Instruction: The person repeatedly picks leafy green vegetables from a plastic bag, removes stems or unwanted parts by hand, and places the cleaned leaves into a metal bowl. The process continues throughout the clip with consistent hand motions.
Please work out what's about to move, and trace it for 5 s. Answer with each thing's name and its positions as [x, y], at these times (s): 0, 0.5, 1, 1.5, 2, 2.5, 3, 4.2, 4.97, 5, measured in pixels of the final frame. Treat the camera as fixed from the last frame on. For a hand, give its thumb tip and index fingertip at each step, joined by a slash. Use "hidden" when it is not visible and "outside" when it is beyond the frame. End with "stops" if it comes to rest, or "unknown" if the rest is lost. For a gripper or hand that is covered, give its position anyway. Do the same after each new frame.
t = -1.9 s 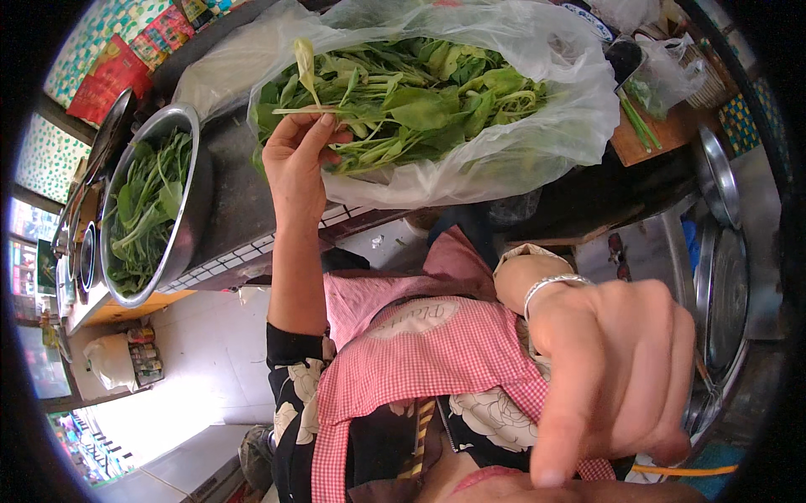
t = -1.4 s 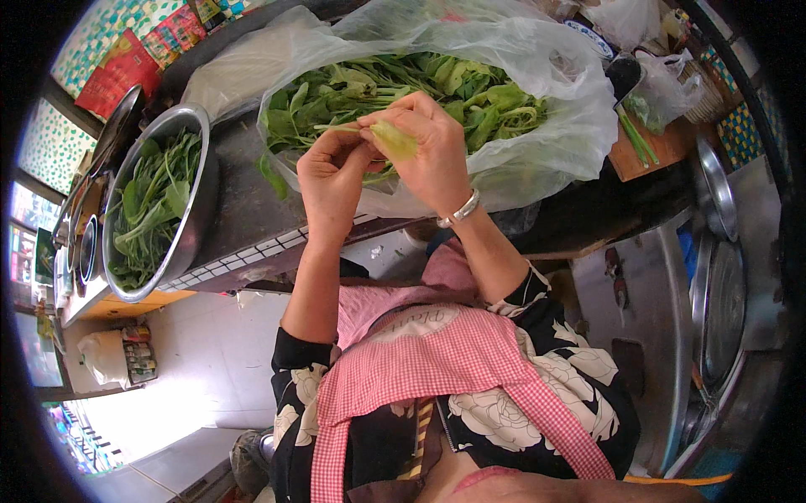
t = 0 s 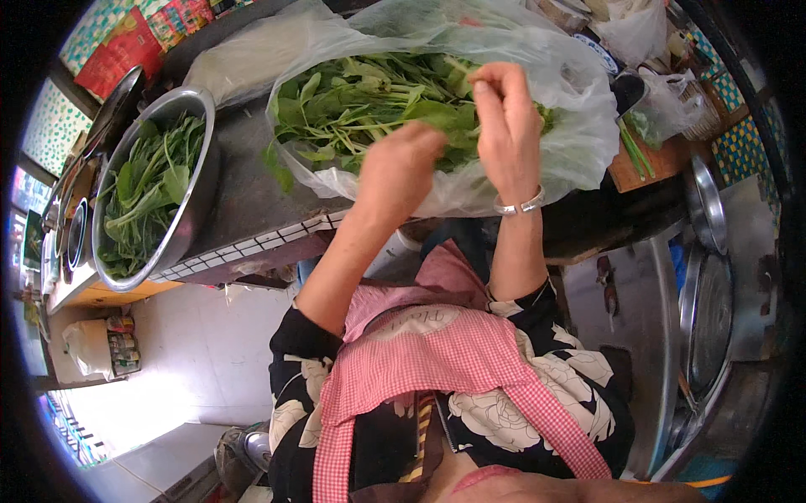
pale stalk with long leaves: hidden [412, 112] [505, 73] [507, 89] [516, 98] [509, 119] stops
small dark-leaved sprig: hidden hidden [451, 96] [449, 97] [409, 127] [418, 163] [382, 157] hidden hidden hidden
large bunch of leafy greens: hidden hidden hidden hidden hidden [389, 103] [389, 103] [410, 103] [362, 111] [362, 111]
left hand: [428, 153]/[435, 144] [369, 174]/[369, 158] [392, 166]/[384, 141] [427, 132]/[412, 98] [419, 121]/[422, 119] [414, 174]/[419, 160] [396, 154]/[403, 135] [329, 139]/[336, 122] [387, 128]/[382, 112] [386, 130]/[381, 114]
right hand: [474, 86]/[475, 78] [403, 116]/[406, 108] [508, 79]/[507, 78] [513, 98]/[512, 97] [515, 98]/[522, 90] [423, 150]/[437, 156] [467, 122]/[468, 104] [440, 117]/[444, 94] [416, 129]/[414, 112] [414, 131]/[412, 113]

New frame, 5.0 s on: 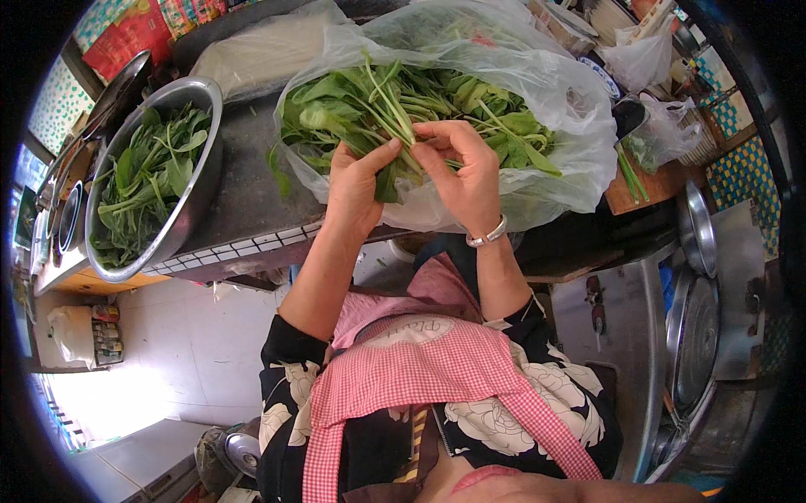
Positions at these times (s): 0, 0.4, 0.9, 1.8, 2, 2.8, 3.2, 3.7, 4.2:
large bunch of leafy greens: [371, 119] [364, 124] [363, 128] [348, 128] [347, 128] [354, 136] [354, 131] [369, 131] [350, 131]
yellow-green leaf: hidden hidden hidden hidden hidden hidden hidden [396, 104] [478, 97]
left hand: [394, 140]/[390, 124] [399, 147]/[391, 128] [402, 148]/[393, 129] [401, 161]/[399, 139] [405, 175]/[404, 149] [390, 143]/[387, 123] [389, 142]/[396, 128] [393, 140]/[413, 134] [354, 122]/[372, 116]
right hand: [422, 144]/[422, 126] [421, 150]/[421, 138] [419, 147]/[426, 144] [381, 163]/[385, 153] [385, 156]/[391, 151] [433, 128]/[435, 125] [460, 123]/[463, 116] [404, 95]/[407, 100] [491, 84]/[481, 86]

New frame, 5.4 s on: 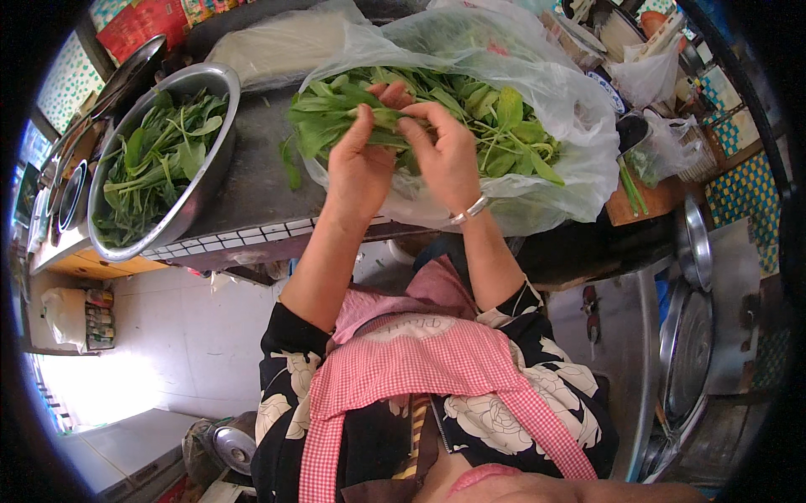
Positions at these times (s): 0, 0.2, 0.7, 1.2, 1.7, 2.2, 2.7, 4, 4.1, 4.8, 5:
large bunch of leafy greens: [355, 119] [386, 103] [410, 115] [405, 124] [409, 129] [405, 130] [410, 132] [417, 158] [414, 162] [425, 152] [422, 152]
left hand: [354, 106]/[379, 85] [306, 94]/[317, 72] [392, 115]/[406, 86] [400, 103]/[407, 95] [409, 113]/[416, 107] [424, 123]/[421, 111] [428, 123]/[425, 121] [429, 127]/[440, 135] [424, 127]/[436, 136] [434, 122]/[427, 133] [441, 128]/[437, 136]
right hand: [400, 124]/[409, 113] [436, 106]/[440, 99] [436, 114]/[435, 98] [425, 116]/[451, 78] [447, 98]/[457, 73] [439, 111]/[441, 101] [451, 123]/[445, 106] [451, 143]/[452, 131] [451, 145]/[453, 132] [461, 147]/[460, 135] [462, 144]/[460, 137]

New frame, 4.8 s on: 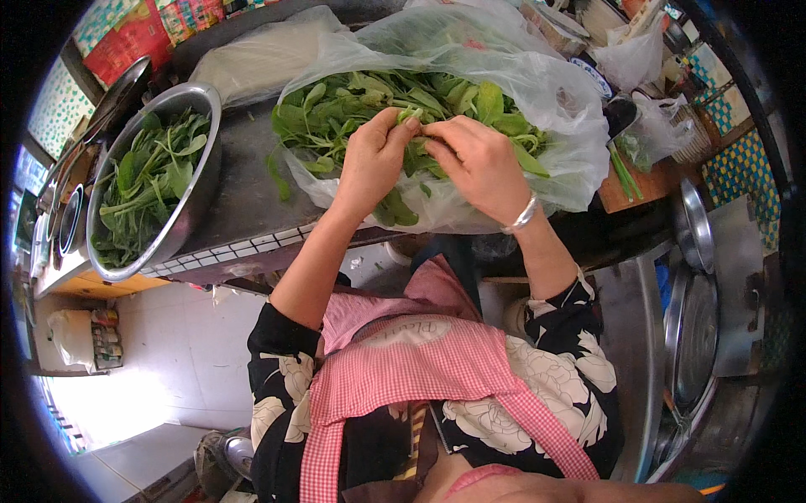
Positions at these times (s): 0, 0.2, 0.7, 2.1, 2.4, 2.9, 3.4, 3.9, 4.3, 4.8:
large bunch of leafy greens: [405, 153] [401, 154] [140, 114] [153, 174] [153, 174] hidden hidden hidden hidden hidden
slender leafy green stalk: hidden hidden hidden [349, 161] [327, 149] [331, 134] [356, 155] [349, 155] [349, 155] [356, 169]
left hand: [411, 122]/[406, 135] [416, 129]/[415, 136] [141, 102]/[131, 88] [319, 165]/[325, 140] [315, 159]/[316, 141] [324, 142]/[312, 117] [366, 177]/[374, 150] [327, 192]/[335, 178] [306, 185]/[306, 175] [365, 193]/[372, 176]
right hand: [440, 145]/[437, 134] [439, 142]/[436, 135] [481, 191]/[467, 182] [406, 267]/[406, 257] [360, 152]/[363, 141] [362, 144]/[365, 140] [388, 168]/[385, 158] [450, 136]/[448, 126] [390, 152]/[389, 144] [387, 188]/[384, 181]

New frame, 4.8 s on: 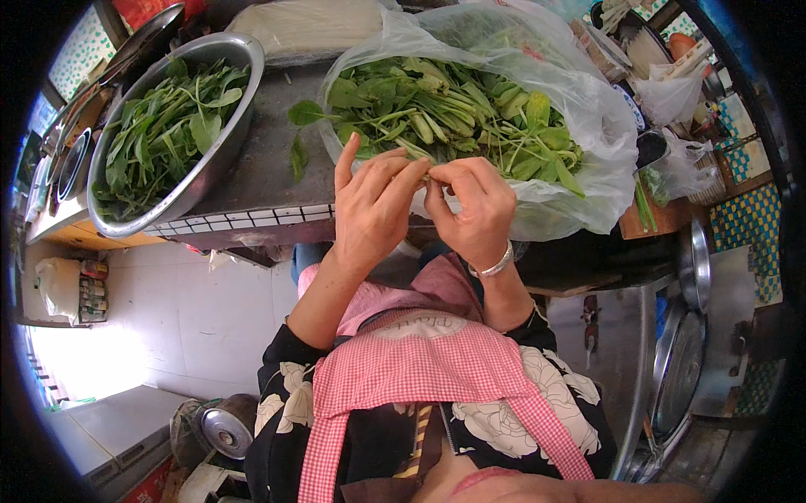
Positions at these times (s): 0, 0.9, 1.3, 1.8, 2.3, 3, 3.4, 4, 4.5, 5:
slender leafy green stalk: [413, 153] [166, 119] hidden hidden hidden hidden hidden hidden hidden hidden
small bunch of leafy greens: [378, 107] [377, 119] [394, 120] [402, 125] [353, 103] [340, 121] [384, 128] [398, 116] [356, 92] [165, 76]
left hand: [411, 180]/[423, 163] [251, 112]/[247, 76] [406, 134]/[410, 108] [413, 138]/[422, 125] [331, 97]/[341, 88] [344, 112]/[347, 109] [396, 133]/[396, 127] [424, 119]/[420, 110] [325, 45]/[351, 56] [159, 65]/[137, 50]
right hand: [436, 179]/[436, 172] [410, 116]/[407, 108] [432, 128]/[433, 121] [441, 132]/[446, 124] [434, 137]/[433, 129] [422, 167]/[431, 151] [436, 160]/[435, 146] [446, 127]/[442, 105] [479, 127]/[473, 101] [394, 140]/[394, 131]

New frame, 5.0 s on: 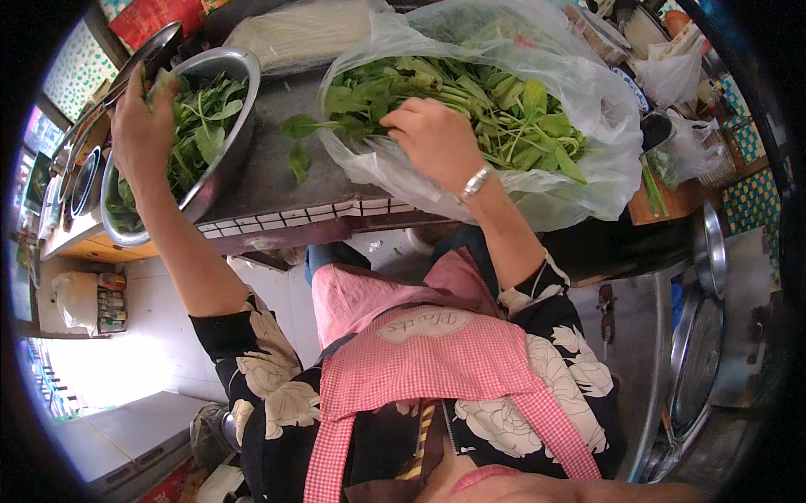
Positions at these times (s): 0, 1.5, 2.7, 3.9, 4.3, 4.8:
small bunch of leafy greens: [166, 94] [174, 128] hidden hidden hidden hidden
green sprig with round leaf: [302, 127] [387, 125] [403, 127] [356, 151] [167, 126] [166, 141]
bunch of thick-stemmed greens: hidden hidden hidden [410, 113] [410, 113] [420, 72]
left hand: [160, 84]/[138, 72] [385, 121]/[387, 107] [399, 124]/[395, 103] [407, 206]/[422, 195] [153, 119]/[156, 77] [400, 163]/[402, 133]
right hand: [393, 138]/[392, 130] [442, 105]/[438, 99] [428, 122]/[433, 103] [450, 199]/[446, 186] [462, 147]/[451, 123] [462, 83]/[468, 78]

